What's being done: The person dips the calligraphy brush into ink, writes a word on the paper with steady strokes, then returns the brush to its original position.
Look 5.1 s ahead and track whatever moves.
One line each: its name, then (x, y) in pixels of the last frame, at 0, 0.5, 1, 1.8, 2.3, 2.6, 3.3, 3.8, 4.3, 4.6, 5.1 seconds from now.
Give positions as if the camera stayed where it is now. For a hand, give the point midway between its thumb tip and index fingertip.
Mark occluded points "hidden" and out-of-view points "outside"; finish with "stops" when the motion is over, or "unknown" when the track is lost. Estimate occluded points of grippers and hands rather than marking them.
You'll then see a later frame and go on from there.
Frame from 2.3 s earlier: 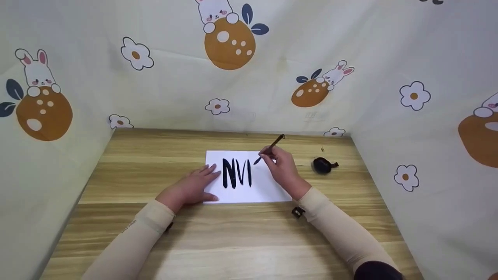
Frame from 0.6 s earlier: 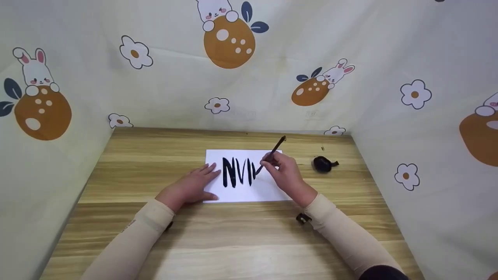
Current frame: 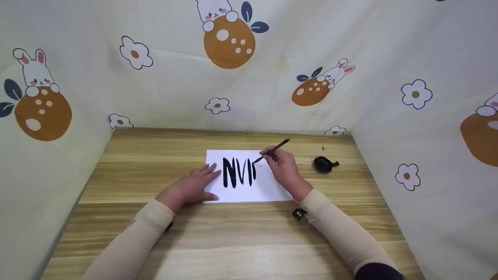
dark wooden calligraphy brush: (271, 151) (271, 151) (275, 152) (268, 158) (275, 152) (278, 151) (281, 150) (279, 150) (278, 152) (279, 153) (278, 157)
right hand: (259, 157) (260, 157) (263, 160) (257, 168) (260, 163) (263, 160) (268, 154) (268, 156) (268, 158) (267, 160) (267, 165)

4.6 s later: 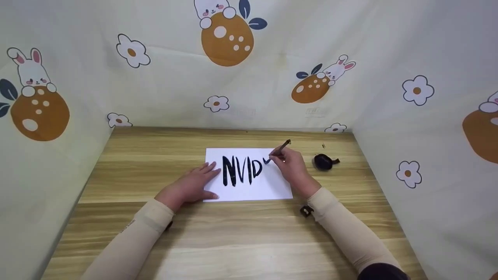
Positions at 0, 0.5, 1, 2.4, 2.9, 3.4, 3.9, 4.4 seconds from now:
dark wooden calligraphy brush: (279, 151) (278, 155) (278, 159) (295, 147) (297, 147) (297, 147) (292, 150) (290, 157)
right hand: (267, 159) (267, 164) (268, 170) (283, 155) (285, 153) (283, 152) (280, 155) (277, 164)

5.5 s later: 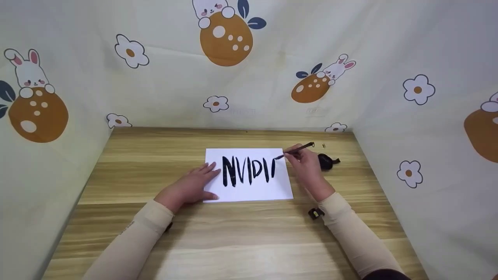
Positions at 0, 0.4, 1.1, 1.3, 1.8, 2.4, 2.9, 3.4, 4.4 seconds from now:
dark wooden calligraphy brush: (293, 152) (294, 152) (301, 159) (303, 159) (310, 154) (305, 158) (306, 157) (315, 154) (315, 149)
right hand: (281, 155) (281, 156) (288, 167) (291, 167) (294, 159) (290, 161) (293, 161) (302, 158) (308, 147)

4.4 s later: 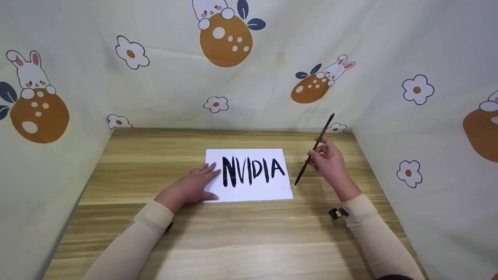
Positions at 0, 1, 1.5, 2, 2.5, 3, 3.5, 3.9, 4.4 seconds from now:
dark wooden calligraphy brush: (314, 149) (339, 156) (341, 153) (339, 154) (338, 155) (335, 155) stops
right hand: (308, 148) (335, 153) (339, 153) (336, 154) (336, 155) (333, 156) (334, 155) (333, 156) (329, 151)

